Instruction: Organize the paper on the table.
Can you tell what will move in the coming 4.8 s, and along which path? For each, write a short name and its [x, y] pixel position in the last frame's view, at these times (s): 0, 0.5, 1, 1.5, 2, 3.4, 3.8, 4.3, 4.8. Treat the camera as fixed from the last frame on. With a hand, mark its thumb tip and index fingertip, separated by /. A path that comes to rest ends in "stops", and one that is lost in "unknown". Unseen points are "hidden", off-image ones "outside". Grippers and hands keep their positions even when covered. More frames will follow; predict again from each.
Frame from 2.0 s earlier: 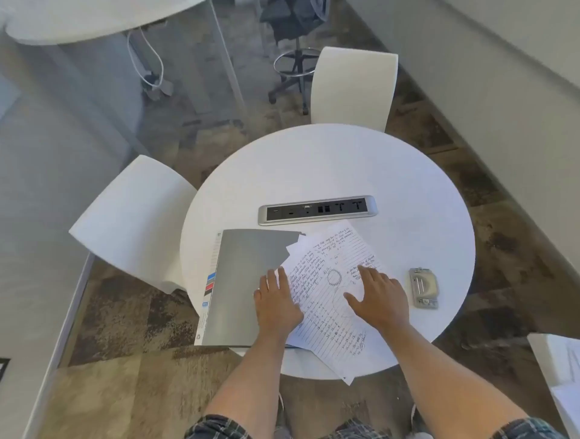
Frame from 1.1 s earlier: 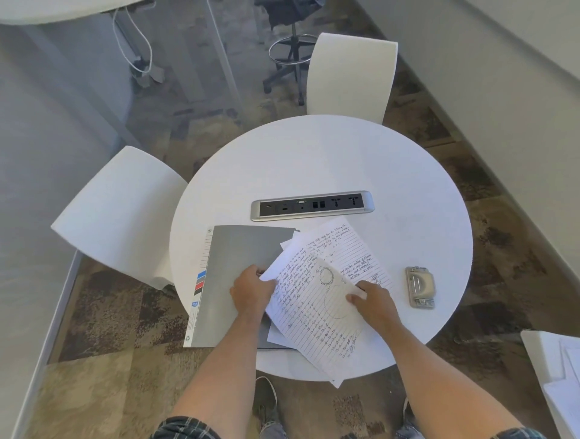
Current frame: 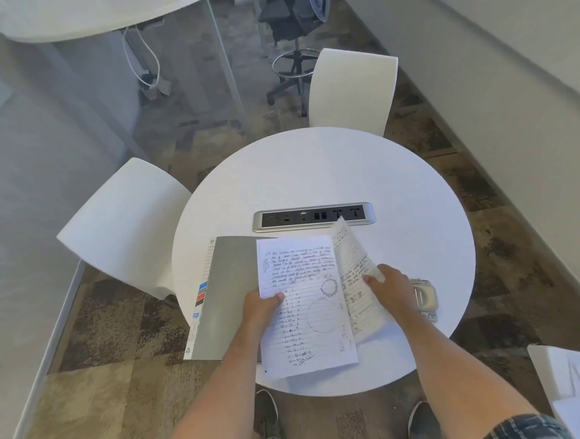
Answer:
stack of handwritten lined papers: [315, 300] [330, 302] [348, 311] [348, 313] [350, 315] [329, 283] [330, 289] [338, 286] [346, 278]
left hand: [283, 296]/[281, 289] [303, 290]/[299, 285] [294, 294]/[275, 291] [301, 320]/[279, 304] [299, 320]/[280, 307] [304, 291]/[299, 287] [311, 294]/[299, 272] [322, 295]/[318, 267] [329, 288]/[321, 266]
right hand: [368, 278]/[373, 282] [376, 289]/[371, 289] [381, 313]/[384, 302] [383, 315]/[385, 306] [384, 316]/[388, 307] [366, 296]/[369, 280] [377, 270]/[364, 274] [360, 284]/[356, 258] [368, 285]/[371, 267]

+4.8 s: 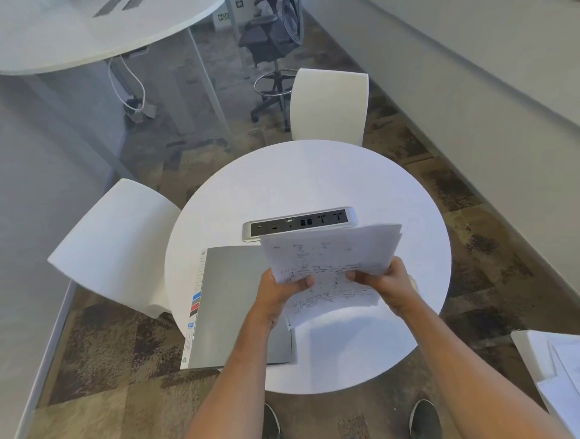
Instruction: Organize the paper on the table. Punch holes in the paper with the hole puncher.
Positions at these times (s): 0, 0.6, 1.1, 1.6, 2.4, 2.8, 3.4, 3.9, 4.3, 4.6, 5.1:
stack of handwritten lined papers: [330, 273] [330, 291] [336, 311] [340, 311] [346, 300] [332, 294] [338, 298] [343, 297] stops
metal hole puncher: [404, 289] [404, 289] [404, 289] [396, 289] [386, 287] stops
left hand: [315, 284]/[306, 265] [316, 294]/[309, 284] [297, 311]/[301, 314] [302, 313]/[302, 312] [309, 308]/[307, 307] [296, 302]/[293, 301] [302, 306]/[299, 305] [307, 304]/[306, 302] [305, 302]/[304, 300] [304, 301]/[303, 300] [309, 304]/[307, 302]
right hand: [350, 279]/[351, 262] [355, 286]/[359, 277] [380, 296]/[382, 289] [407, 289]/[407, 290] [395, 282]/[393, 274] [394, 283]/[394, 275] [393, 284]/[394, 275] [393, 282]/[393, 276] [389, 289]/[394, 284] [381, 307]/[390, 291] [385, 309]/[392, 288]

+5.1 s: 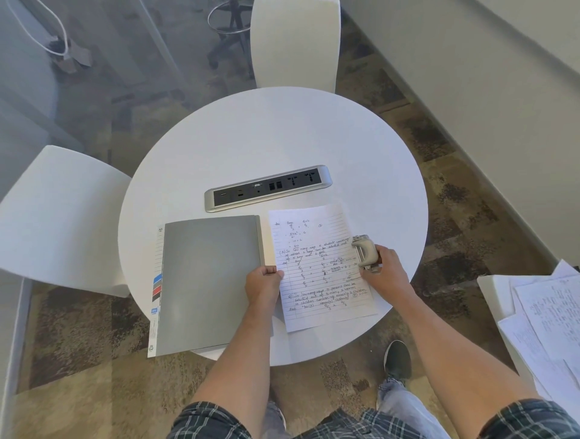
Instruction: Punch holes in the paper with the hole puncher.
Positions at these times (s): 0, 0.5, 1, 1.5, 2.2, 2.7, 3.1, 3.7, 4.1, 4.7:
stack of handwritten lined papers: [320, 266] [320, 266] [326, 267] [327, 267] [326, 266] [327, 267] [326, 267] [326, 266] [326, 266] [331, 263]
metal hole puncher: [366, 253] [366, 253] [366, 254] [365, 254] [363, 249] [364, 249] [364, 250] [364, 249] [365, 248] [378, 242]
right hand: [362, 273]/[369, 252] [369, 276]/[369, 252] [366, 277]/[381, 256] [373, 246]/[374, 249] [367, 246]/[374, 253] [364, 241]/[382, 260] [363, 243]/[385, 263] [364, 245]/[389, 263] [365, 242]/[377, 250] [383, 237]/[396, 233]

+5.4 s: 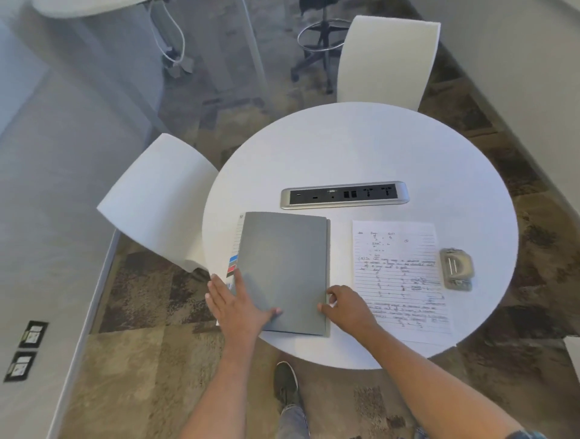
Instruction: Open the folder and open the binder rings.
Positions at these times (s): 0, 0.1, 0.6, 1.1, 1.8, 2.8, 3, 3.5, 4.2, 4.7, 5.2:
gray ring binder folder: [279, 272] [279, 273] [287, 271] [298, 274] [258, 276] [261, 274] stops
left hand: [284, 306]/[232, 269] [284, 307]/[226, 274] [291, 332]/[247, 279] [274, 330]/[261, 297] [197, 308]/[197, 316] [240, 293]/[256, 270] [250, 296]/[261, 269] [262, 295]/[262, 292] [270, 293]/[259, 292] stops
right hand: [320, 304]/[327, 293] [317, 302]/[327, 292] [325, 287]/[338, 290] [346, 254]/[317, 274] [301, 305]/[309, 275] [296, 293]/[272, 266] [293, 293]/[274, 265] [274, 299]/[266, 278] [348, 244]/[338, 227] [371, 254]/[374, 220] [371, 254]/[376, 222]

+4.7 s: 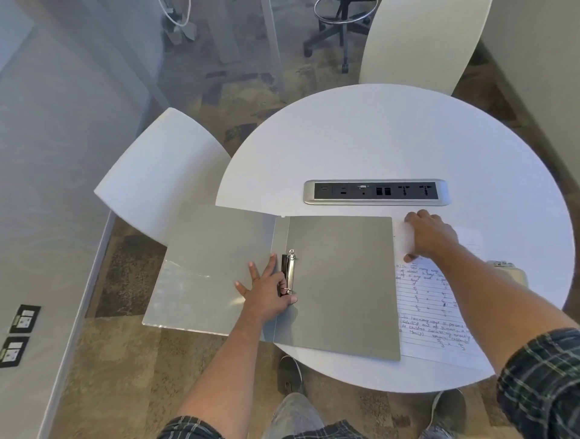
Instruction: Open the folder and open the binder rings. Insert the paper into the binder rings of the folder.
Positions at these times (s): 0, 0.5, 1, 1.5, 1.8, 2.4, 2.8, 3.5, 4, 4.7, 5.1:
stack of handwritten lined papers: [433, 300] [433, 300] [433, 300] [433, 300] [433, 300] [433, 300] [433, 300] [441, 291] [447, 292] [414, 286] [334, 289]
gray ring binder folder: [283, 274] [281, 276] [281, 277] [283, 276] [283, 275] [284, 277] [285, 274] [286, 273] [287, 274] [262, 293] [262, 293]
left hand: [294, 301]/[281, 296] [295, 301]/[282, 297] [296, 301]/[284, 295] [291, 298]/[292, 290] [294, 304]/[278, 297] [295, 302]/[284, 296] [295, 300]/[286, 290] [295, 300]/[287, 291] [294, 299]/[287, 284] [372, 271]/[364, 251] [313, 279]/[305, 261]
right hand: [408, 262]/[412, 223] [407, 261]/[413, 226] [306, 294]/[298, 277] [289, 308]/[285, 285] [294, 281]/[294, 279] [385, 251]/[374, 240] [424, 260]/[438, 216] [423, 258]/[437, 223] [440, 239]/[447, 231] [415, 210]/[416, 193] [386, 233]/[372, 244]

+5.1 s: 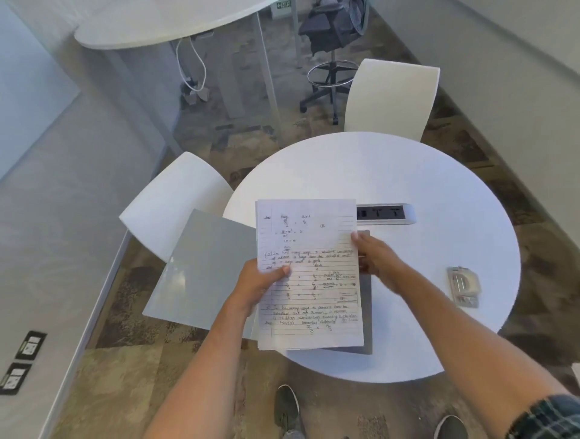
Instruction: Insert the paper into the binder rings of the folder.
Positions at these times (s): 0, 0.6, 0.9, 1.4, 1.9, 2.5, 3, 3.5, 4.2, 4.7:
stack of handwritten lined papers: [308, 274] [294, 249] [305, 274] [311, 270] [305, 277] [314, 283] [311, 286] [313, 286] [315, 287] [318, 288]
left hand: [294, 270]/[289, 259] [300, 266]/[300, 257] [320, 262]/[310, 255] [290, 245]/[289, 257] [281, 260]/[277, 258] [288, 259]/[285, 255] [280, 265]/[282, 260] [280, 267]/[281, 265] [286, 267]/[282, 262] [286, 277]/[278, 273]
right hand: [350, 235]/[343, 247] [293, 251]/[291, 248] [319, 262]/[314, 252] [321, 267]/[318, 258] [328, 275]/[329, 269] [335, 282]/[338, 277] [330, 286]/[333, 276] [334, 288]/[335, 280] stops

